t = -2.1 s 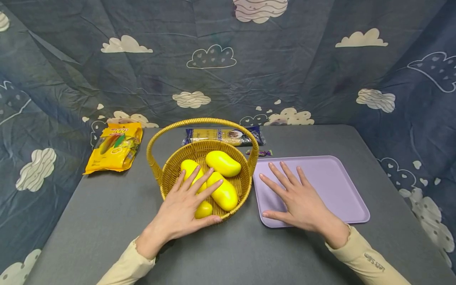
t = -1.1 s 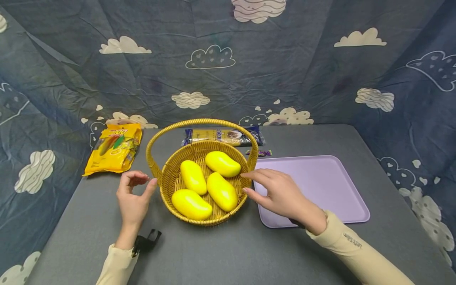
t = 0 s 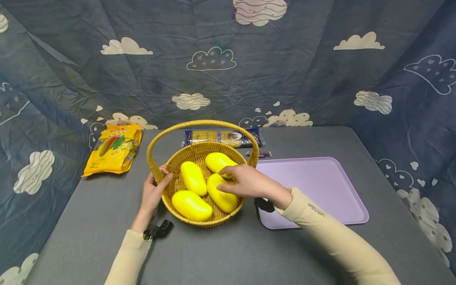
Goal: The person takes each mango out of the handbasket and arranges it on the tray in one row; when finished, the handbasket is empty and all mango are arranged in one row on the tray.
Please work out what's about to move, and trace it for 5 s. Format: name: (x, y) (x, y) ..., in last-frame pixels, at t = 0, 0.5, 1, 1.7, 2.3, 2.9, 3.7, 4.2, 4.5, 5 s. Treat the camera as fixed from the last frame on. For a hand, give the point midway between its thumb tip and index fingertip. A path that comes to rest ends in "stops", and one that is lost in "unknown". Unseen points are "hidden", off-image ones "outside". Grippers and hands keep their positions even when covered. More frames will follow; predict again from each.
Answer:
yellow mango: (222, 193) (222, 193) (222, 194) (221, 194) (221, 194) (220, 192) (216, 185) stops
right hand: (225, 181) (223, 181) (220, 182) (217, 186) (216, 187) (217, 184) (214, 175) (215, 171) (217, 170) (222, 172)

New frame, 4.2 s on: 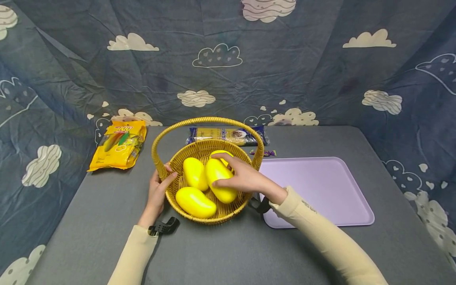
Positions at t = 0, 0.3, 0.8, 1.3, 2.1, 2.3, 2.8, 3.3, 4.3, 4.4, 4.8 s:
yellow mango: (222, 180) (222, 179) (224, 181) (233, 188) (264, 189) (274, 186) (288, 177) (286, 175) (278, 181) (277, 182) (275, 183)
right hand: (220, 169) (222, 168) (226, 170) (238, 178) (272, 185) (282, 182) (297, 172) (295, 170) (285, 173) stops

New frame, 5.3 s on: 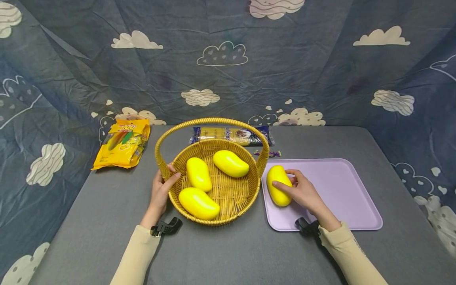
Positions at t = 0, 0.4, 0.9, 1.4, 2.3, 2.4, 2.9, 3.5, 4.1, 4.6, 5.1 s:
right hand: (286, 176) (286, 175) (286, 176) (289, 177) (291, 176) (289, 176) (264, 177) (229, 169) (221, 159) stops

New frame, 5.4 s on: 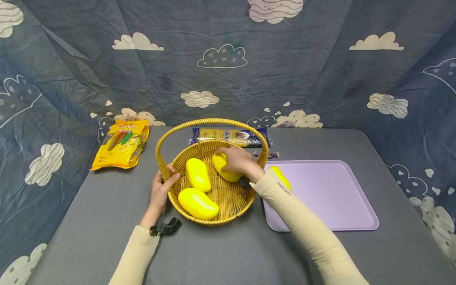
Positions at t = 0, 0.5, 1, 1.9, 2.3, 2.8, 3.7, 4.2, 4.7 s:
yellow mango: (227, 167) (228, 169) (228, 171) (225, 174) (221, 172) (216, 168) (216, 170) (224, 175) (238, 181)
right hand: (225, 161) (224, 163) (224, 165) (221, 167) (219, 164) (216, 159) (219, 163) (230, 170) (247, 180)

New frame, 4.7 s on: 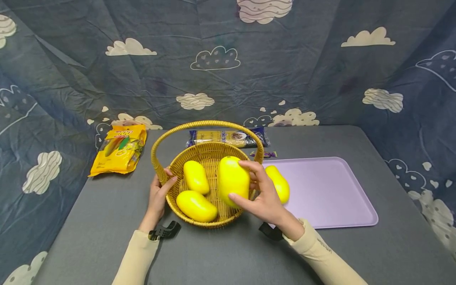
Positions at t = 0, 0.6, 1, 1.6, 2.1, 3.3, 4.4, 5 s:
yellow mango: (234, 181) (258, 181) (274, 178) (297, 164) (307, 164) (304, 176) (301, 182) (301, 183)
right hand: (242, 180) (270, 177) (286, 173) (308, 161) (317, 158) (313, 167) (309, 173) (310, 173)

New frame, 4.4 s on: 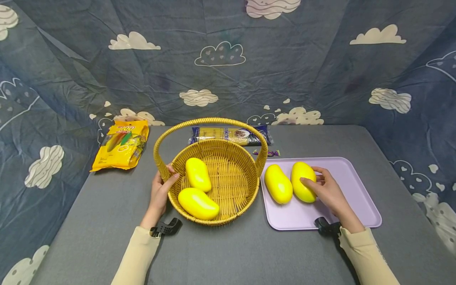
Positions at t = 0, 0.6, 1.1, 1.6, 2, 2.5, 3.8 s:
right hand: (313, 173) (314, 173) (315, 175) (321, 174) (326, 171) (318, 173) (244, 172)

